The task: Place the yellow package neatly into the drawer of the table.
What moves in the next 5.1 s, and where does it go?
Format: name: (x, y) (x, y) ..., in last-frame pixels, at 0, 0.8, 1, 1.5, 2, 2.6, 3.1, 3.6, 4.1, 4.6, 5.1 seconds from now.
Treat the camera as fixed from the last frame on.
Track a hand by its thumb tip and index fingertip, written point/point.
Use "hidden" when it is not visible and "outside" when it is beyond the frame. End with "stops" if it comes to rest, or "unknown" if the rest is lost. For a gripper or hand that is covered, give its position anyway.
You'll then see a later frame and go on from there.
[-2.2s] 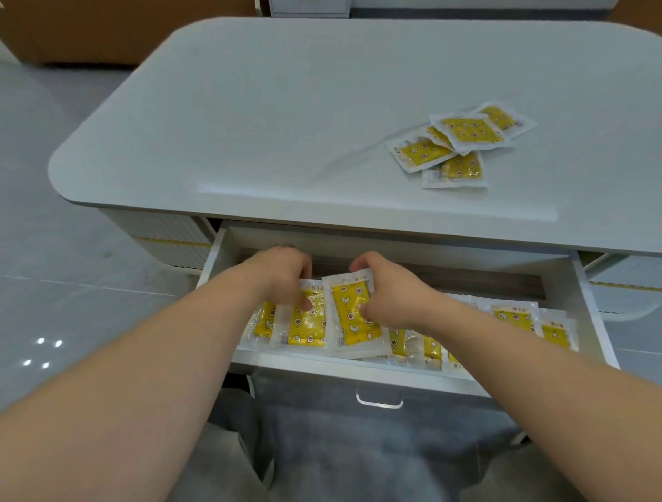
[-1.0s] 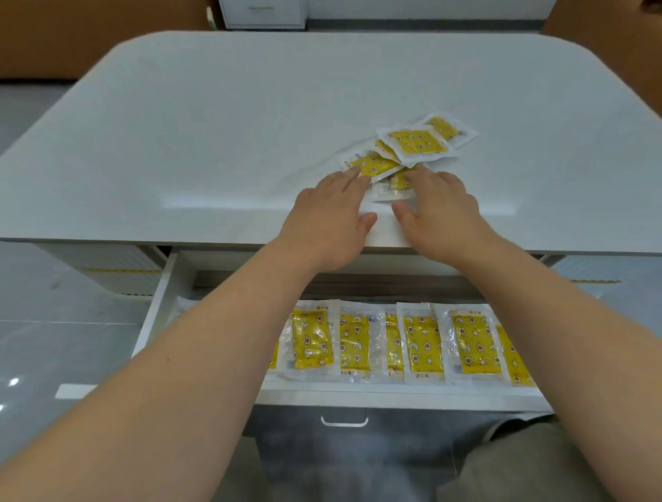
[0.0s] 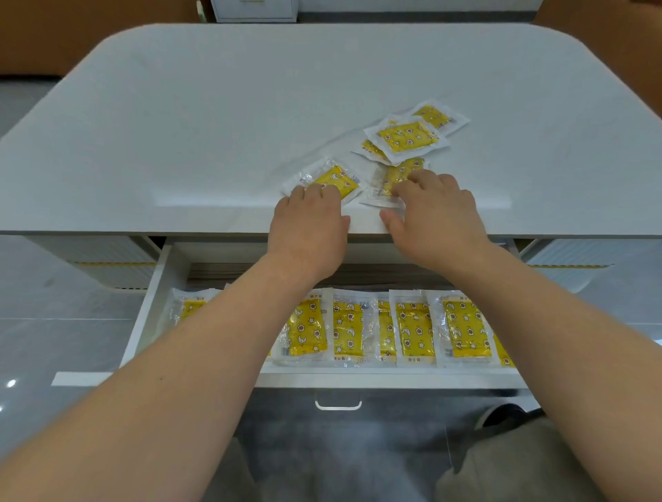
yellow packet with white border: (332, 183) (330, 213) (327, 216) (323, 223) (244, 290) (192, 329) (191, 332) (190, 318) stops
yellow packet with white border: (399, 179) (382, 208) (384, 215) (376, 209) (308, 274) (245, 315) (230, 330) stops
yellow packet with white border: (407, 137) (407, 137) (407, 137) (407, 137) (407, 137) (407, 137) (407, 137) (407, 137) (404, 138) (409, 157) (429, 173)
yellow packet with white border: (374, 148) (374, 148) (374, 148) (374, 148) (374, 148) (374, 148) (374, 148) (374, 148) (374, 148) (374, 148) (392, 142)
left hand: (342, 213)/(326, 198) (320, 214)/(314, 196) (327, 215)/(314, 192) (331, 222)/(317, 184) (250, 283)/(253, 264) (194, 322)/(198, 295) (178, 317)/(196, 277) (212, 307)/(207, 279) (346, 186)/(340, 175) (362, 184)/(354, 157) (390, 179)/(386, 156)
right hand: (386, 206)/(398, 191) (391, 209)/(400, 198) (391, 209)/(410, 197) (366, 213)/(379, 191) (313, 261)/(321, 261) (259, 291)/(252, 279) (235, 305)/(228, 279) (261, 262)/(254, 259) (406, 175)/(410, 155) (398, 176)/(406, 163) (439, 187)/(445, 193)

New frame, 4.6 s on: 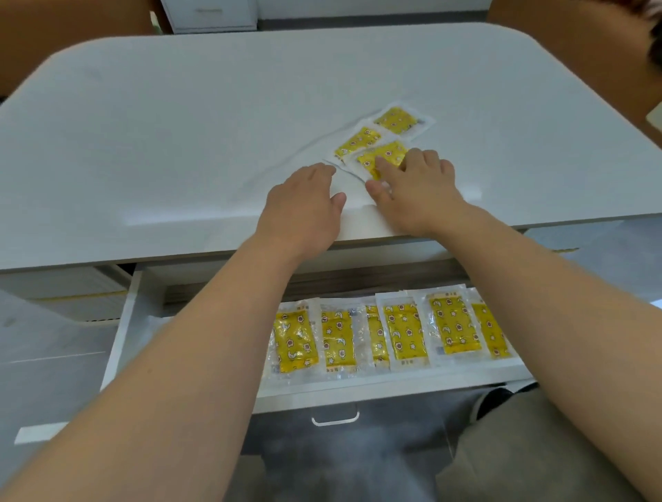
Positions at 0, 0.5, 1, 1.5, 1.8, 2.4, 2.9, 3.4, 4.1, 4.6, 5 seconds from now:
yellow packet with white border: (383, 159) (404, 174) (391, 197) (384, 205) (381, 210) (383, 224) (291, 302) (240, 346) (253, 354) stops
yellow packet with white border: (357, 143) (364, 145) (342, 171) (343, 210) (331, 210) (325, 230) (184, 339) (154, 365) (162, 350) stops
yellow packet with white border: (397, 120) (397, 120) (397, 120) (397, 120) (397, 120) (397, 120) (397, 120) (397, 120) (397, 120) (393, 123) (371, 161)
left hand: (338, 190)/(328, 164) (366, 183)/(359, 159) (361, 199)/(347, 207) (339, 200)/(325, 201) (337, 221)/(315, 175) (332, 227)/(318, 194) (195, 321)/(202, 300) (158, 342)/(177, 316) (193, 341)/(198, 300) (314, 210)/(310, 203) (322, 225)/(316, 211)
right hand: (373, 179)/(380, 165) (416, 187)/(421, 192) (393, 198)/(398, 194) (370, 219)/(380, 180) (362, 231)/(377, 190) (368, 231)/(381, 190) (302, 264)/(283, 258) (260, 312)/(233, 307) (273, 291)/(254, 297) (381, 145)/(393, 129) (370, 167)/(375, 163)

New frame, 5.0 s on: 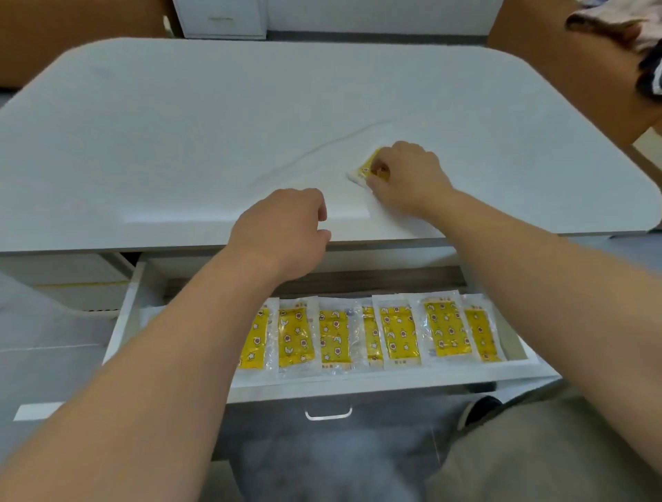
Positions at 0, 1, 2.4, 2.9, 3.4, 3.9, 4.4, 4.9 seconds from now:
yellow packet with white border: (373, 169) (358, 230) (366, 334) (370, 341) (370, 341) (370, 341) hidden hidden
white table drawer with handle: (331, 338) (331, 338) (331, 338) (331, 338) (331, 338) (328, 295) (326, 272) (324, 263)
left hand: (326, 225)/(321, 212) (348, 224)/(335, 191) (342, 326)/(334, 300) (342, 345)/(330, 307) (315, 408)/(333, 265) (318, 333)/(313, 225) (313, 278)/(302, 236) (300, 256)/(293, 233)
right hand: (373, 174)/(377, 171) (343, 238)/(357, 213) (381, 318)/(371, 291) (363, 319)/(369, 304) (381, 401)/(357, 261) (369, 333)/(373, 207) (361, 276)/(382, 231) (368, 251)/(393, 227)

